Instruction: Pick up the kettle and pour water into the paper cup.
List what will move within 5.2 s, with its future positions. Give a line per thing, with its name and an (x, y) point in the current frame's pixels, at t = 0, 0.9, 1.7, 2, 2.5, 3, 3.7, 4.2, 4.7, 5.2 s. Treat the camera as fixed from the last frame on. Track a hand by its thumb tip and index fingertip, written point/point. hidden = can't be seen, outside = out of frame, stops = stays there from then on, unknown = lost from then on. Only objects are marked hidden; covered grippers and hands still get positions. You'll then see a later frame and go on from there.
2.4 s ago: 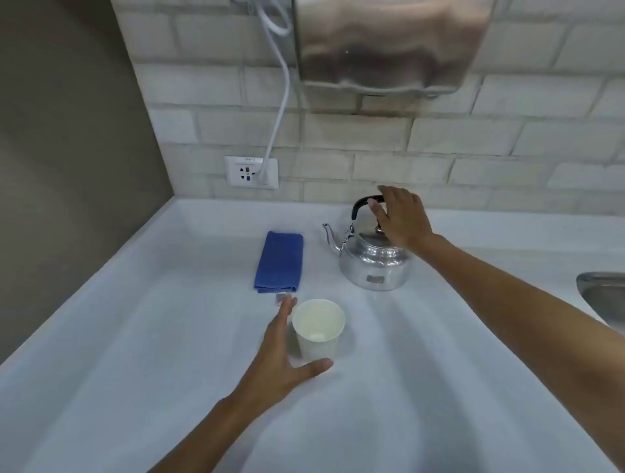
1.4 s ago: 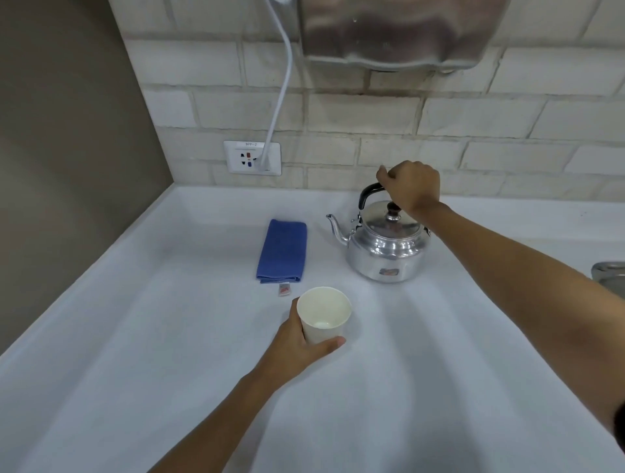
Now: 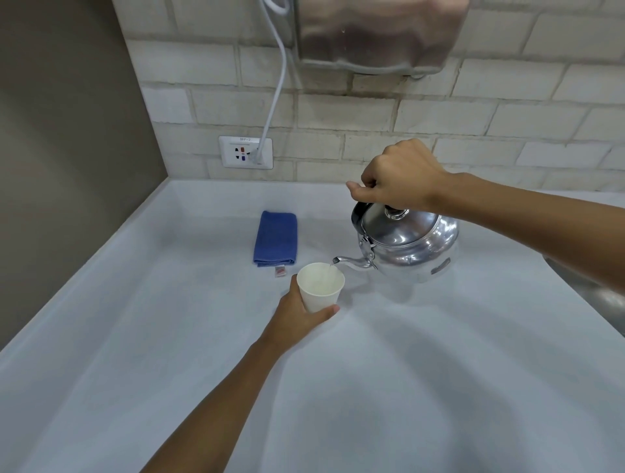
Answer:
silver kettle with black handle: (408, 244) (410, 238) (418, 234) (419, 234) (423, 233) (425, 232) (426, 232) (428, 232) (425, 231) (411, 249)
right hand: (351, 179)/(393, 186) (352, 174)/(392, 179) (356, 172)/(398, 177) (356, 172)/(398, 177) (358, 170)/(401, 175) (360, 168)/(403, 174) (361, 166)/(405, 172) (361, 167)/(404, 173) (360, 165)/(401, 171) (376, 175)/(410, 189)

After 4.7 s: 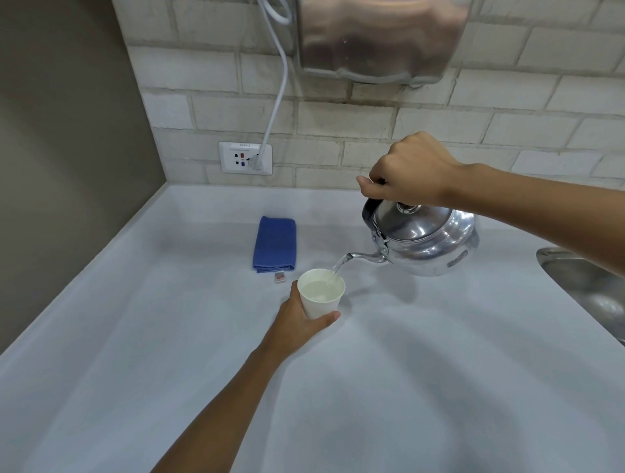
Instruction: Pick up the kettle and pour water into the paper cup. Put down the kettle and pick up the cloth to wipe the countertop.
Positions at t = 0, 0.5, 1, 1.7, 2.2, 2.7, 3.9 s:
silver kettle with black handle: (426, 238) (411, 255) (383, 249) (375, 241) stops
folded blue cloth: (275, 244) (275, 244) (275, 244) (275, 244) (275, 244) (275, 244) (296, 257)
left hand: (340, 313)/(314, 279) (342, 313)/(313, 280) (342, 313)/(314, 281) (343, 311)/(316, 279) (328, 334)/(297, 271) (273, 247)/(265, 229) (305, 260)/(304, 242)
right hand: (362, 172)/(403, 179) (377, 183)/(411, 196) (383, 172)/(399, 192) (378, 172)/(390, 190) (381, 229)/(382, 217) (375, 302)/(386, 279) (375, 301)/(385, 277)

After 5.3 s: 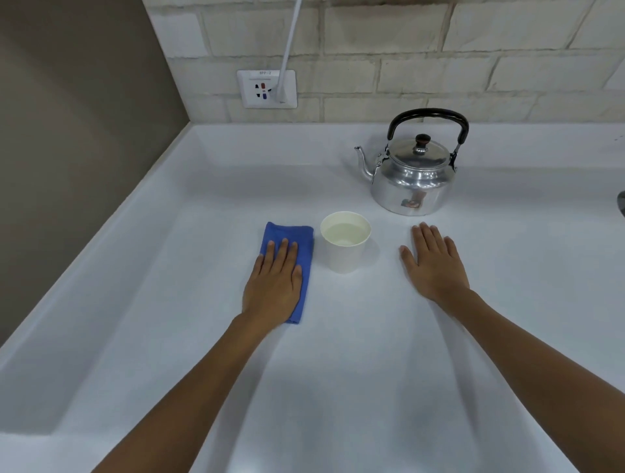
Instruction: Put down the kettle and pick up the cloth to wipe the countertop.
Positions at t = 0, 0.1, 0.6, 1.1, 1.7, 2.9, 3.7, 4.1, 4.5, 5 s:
folded blue cloth: (283, 271) (289, 295) (300, 334) (279, 334) (359, 341) (412, 263) (380, 245) (440, 255) (424, 306) (423, 295)
left hand: (295, 267)/(289, 240) (301, 291)/(298, 261) (319, 331)/(317, 308) (297, 327)/(286, 305) (343, 306)/(338, 271) (293, 280)/(280, 252) stops
right hand: (405, 249)/(418, 226) (405, 249)/(418, 226) (406, 249)/(419, 226) (405, 249)/(419, 227) (415, 248)/(422, 226) (398, 250)/(411, 227) (362, 239)/(354, 212) (425, 245)/(424, 221) (405, 298)/(409, 264) (402, 283)/(411, 254)

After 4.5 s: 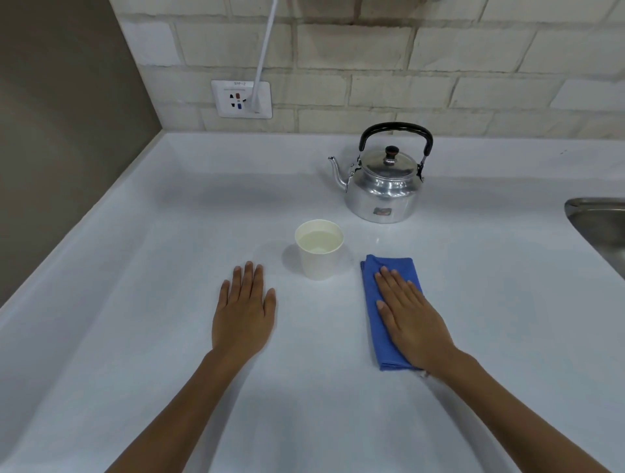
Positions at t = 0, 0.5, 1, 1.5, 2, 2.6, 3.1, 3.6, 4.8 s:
folded blue cloth: (394, 310) (394, 298) (381, 317) (352, 346) (353, 345) (255, 331) (254, 332) (267, 285) (282, 198)
left hand: (268, 290)/(254, 261) (268, 289)/(255, 262) (268, 290)/(253, 262) (271, 290)/(257, 264) (384, 326)/(363, 286) (277, 309)/(263, 276) (273, 316)/(268, 282) (283, 272)/(285, 245) (297, 188)/(295, 174)
right hand: (377, 303)/(381, 270) (375, 288)/(383, 260) (364, 305)/(376, 272) (356, 310)/(357, 281) (383, 268)/(394, 246) (383, 269)/(394, 247) (383, 270)/(394, 247) (383, 269)/(393, 245) (383, 266)/(395, 241)

